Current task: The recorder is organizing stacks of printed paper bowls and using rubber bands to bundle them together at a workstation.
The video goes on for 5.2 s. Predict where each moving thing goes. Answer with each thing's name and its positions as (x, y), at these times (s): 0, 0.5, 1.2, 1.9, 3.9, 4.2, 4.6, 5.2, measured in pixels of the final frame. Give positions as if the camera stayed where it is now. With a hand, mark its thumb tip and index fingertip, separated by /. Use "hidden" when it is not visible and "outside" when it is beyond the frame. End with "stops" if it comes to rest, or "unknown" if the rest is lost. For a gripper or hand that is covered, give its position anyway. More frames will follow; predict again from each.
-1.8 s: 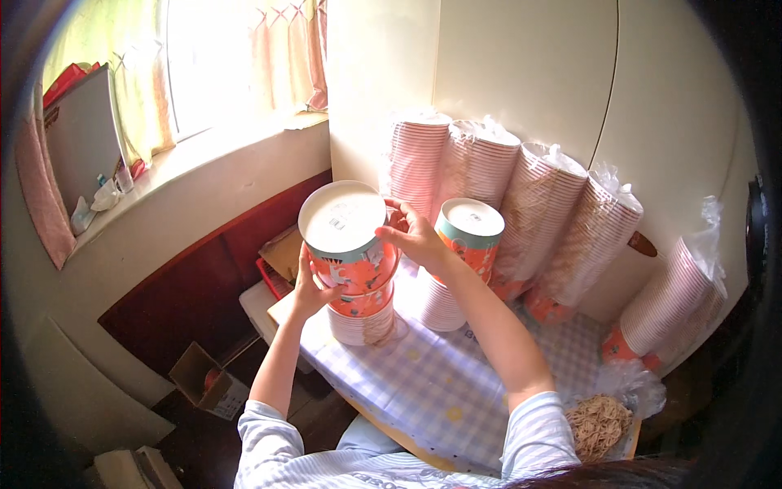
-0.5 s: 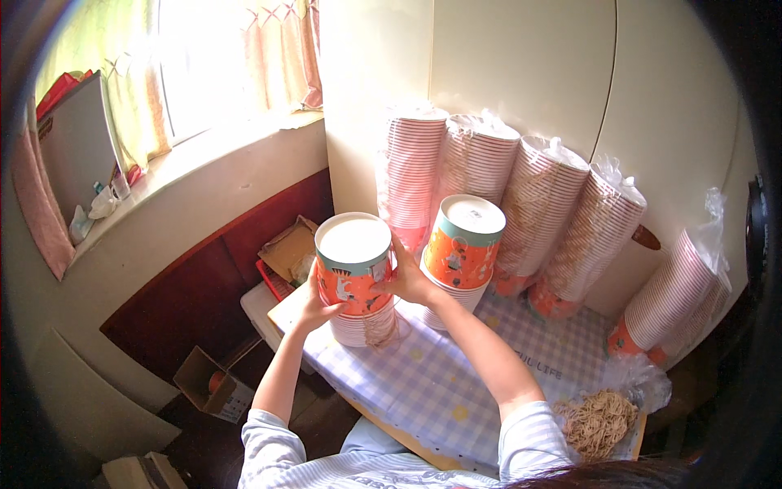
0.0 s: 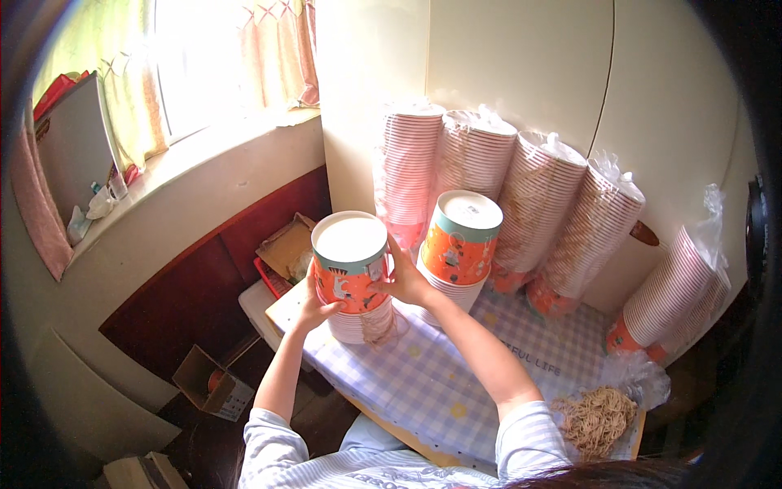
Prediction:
orange printed paper bowl: (462, 236) (459, 235) (459, 236) (463, 231) (471, 372) (487, 371) stops
left hand: (347, 305)/(314, 257) (340, 307)/(307, 278) (437, 316)/(441, 289) (438, 311)/(442, 287) (446, 358)/(448, 347) (472, 357)/(475, 339) (533, 424)/(541, 419) (536, 410)/(537, 403)
right hand: (373, 287)/(388, 232) (448, 246)/(458, 216) (467, 232)/(475, 227) (469, 223)/(476, 220) (492, 420)/(498, 413) unknown

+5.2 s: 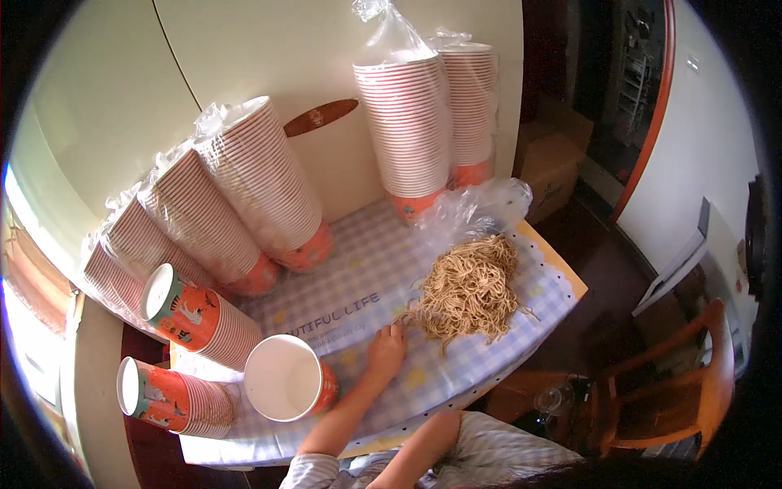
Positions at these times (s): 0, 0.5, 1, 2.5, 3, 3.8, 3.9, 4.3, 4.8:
orange printed paper bowl: (290, 379) (290, 379) (290, 379) (273, 383) (273, 394) (276, 396) (278, 394) (283, 393) (289, 399)
tan string: hidden (397, 329) (399, 367) (338, 376) (310, 385) (315, 388) (318, 388) (325, 386) (333, 393)
left hand: (403, 337)/(398, 332) (400, 346)/(394, 342) (392, 380)/(390, 369) (313, 413)/(305, 410) (307, 428)/(299, 425) (314, 429)/(307, 427) (316, 429)/(309, 427) (323, 434)/(317, 431) (329, 410)/(328, 402)

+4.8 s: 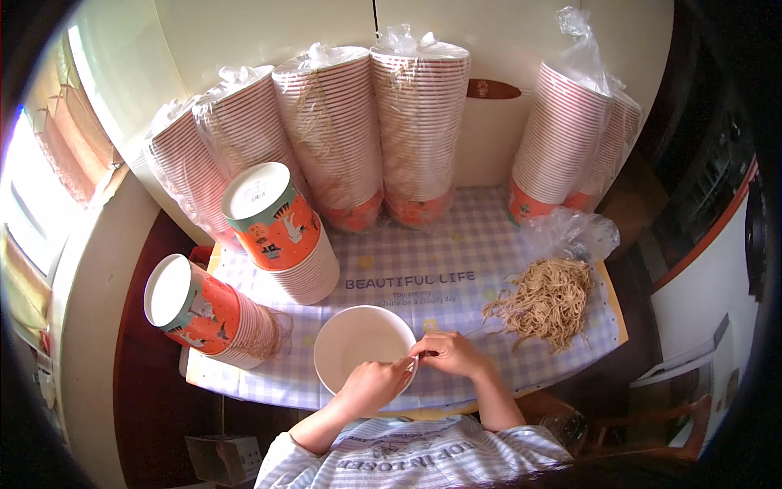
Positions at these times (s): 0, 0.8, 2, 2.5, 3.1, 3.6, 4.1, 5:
tan string: (417, 357) (417, 354) (424, 350) (423, 337) (428, 345) stops
left hand: (408, 374)/(407, 365) (401, 363)/(404, 358) (417, 343)/(421, 341) (421, 351)/(421, 349) (419, 347)/(419, 345) (419, 353)/(417, 346) (417, 353)/(412, 341) (414, 355)/(414, 351)
right hand: (419, 363)/(412, 353) (420, 362)/(410, 346) (436, 363)/(427, 358) (434, 348)/(431, 343) (437, 356)/(439, 351) (424, 365)/(429, 355) (421, 358)/(430, 343) (426, 351)/(439, 337)

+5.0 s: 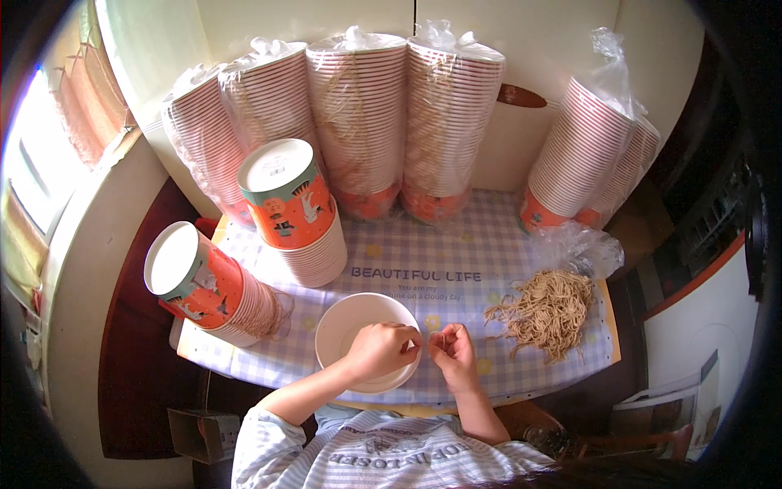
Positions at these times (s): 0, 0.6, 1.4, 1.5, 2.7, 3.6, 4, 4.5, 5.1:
left hand: (416, 349)/(417, 345) (416, 347)/(419, 342) (417, 347)/(419, 341) (417, 347)/(419, 341) (424, 354)/(429, 355) (419, 351)/(425, 349) (416, 347)/(421, 342) (420, 349)/(420, 344) (419, 337)/(418, 333)
right hand: (428, 346)/(442, 334) (428, 347)/(441, 336) (426, 348)/(438, 339) (426, 349)/(438, 339) (427, 356)/(432, 352) stops

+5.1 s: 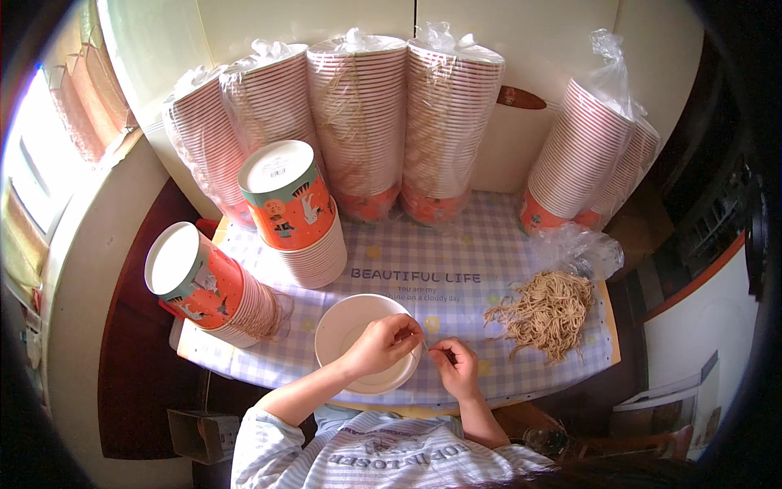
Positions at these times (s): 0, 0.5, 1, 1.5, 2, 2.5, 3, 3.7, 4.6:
orange printed paper bowl: (368, 344) (368, 344) (368, 344) (368, 344) (367, 343) (369, 316) (382, 297) stops
tan string: (425, 346) (426, 347) (425, 351) (425, 354) (428, 356) (422, 351) (404, 368) (404, 368) (397, 362)
left hand: (418, 338)/(418, 335) (415, 335)/(415, 331) (415, 335)/(414, 332) (414, 340)/(416, 335) (414, 375)/(413, 354) (355, 369)/(361, 360) (381, 368)/(376, 358) (400, 391)/(401, 389) (405, 384)/(407, 385)
right hand: (430, 351)/(434, 348) (433, 350)/(437, 350) (434, 356)/(435, 354) (433, 364)/(433, 364) (438, 358)/(441, 357) (433, 367)/(434, 355) (402, 396)/(397, 393) (410, 391)/(406, 386) (403, 376)/(406, 373)

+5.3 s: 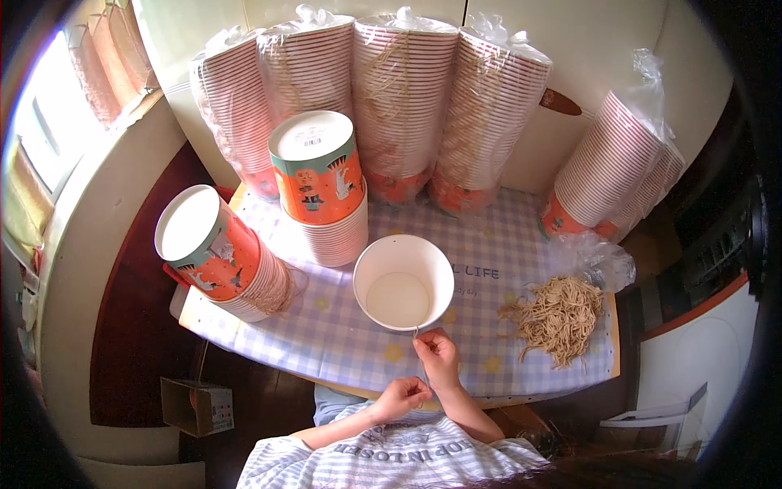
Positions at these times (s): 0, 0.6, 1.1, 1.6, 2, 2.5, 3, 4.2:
orange printed paper bowl: (403, 282) (400, 284) (400, 282) (405, 297) (428, 334) (433, 334) (428, 336) (453, 319)
tan string: (423, 361) (425, 363) (425, 362) (464, 343) (480, 363) (481, 373) (402, 366) (459, 360)
left hand: (428, 393)/(428, 394) (431, 404)/(429, 405) (428, 406)/(428, 408) (382, 394)/(385, 395) (383, 398)/(385, 394) (379, 399)/(382, 395) (351, 348)/(355, 333) (394, 351)/(391, 351)
right hand: (414, 341)/(417, 342) (415, 330)/(419, 332) (417, 355)/(413, 352) (479, 343)/(470, 349) (521, 328)/(505, 318) (521, 351)/(503, 325) (400, 363)/(430, 358) (426, 400)/(425, 360)

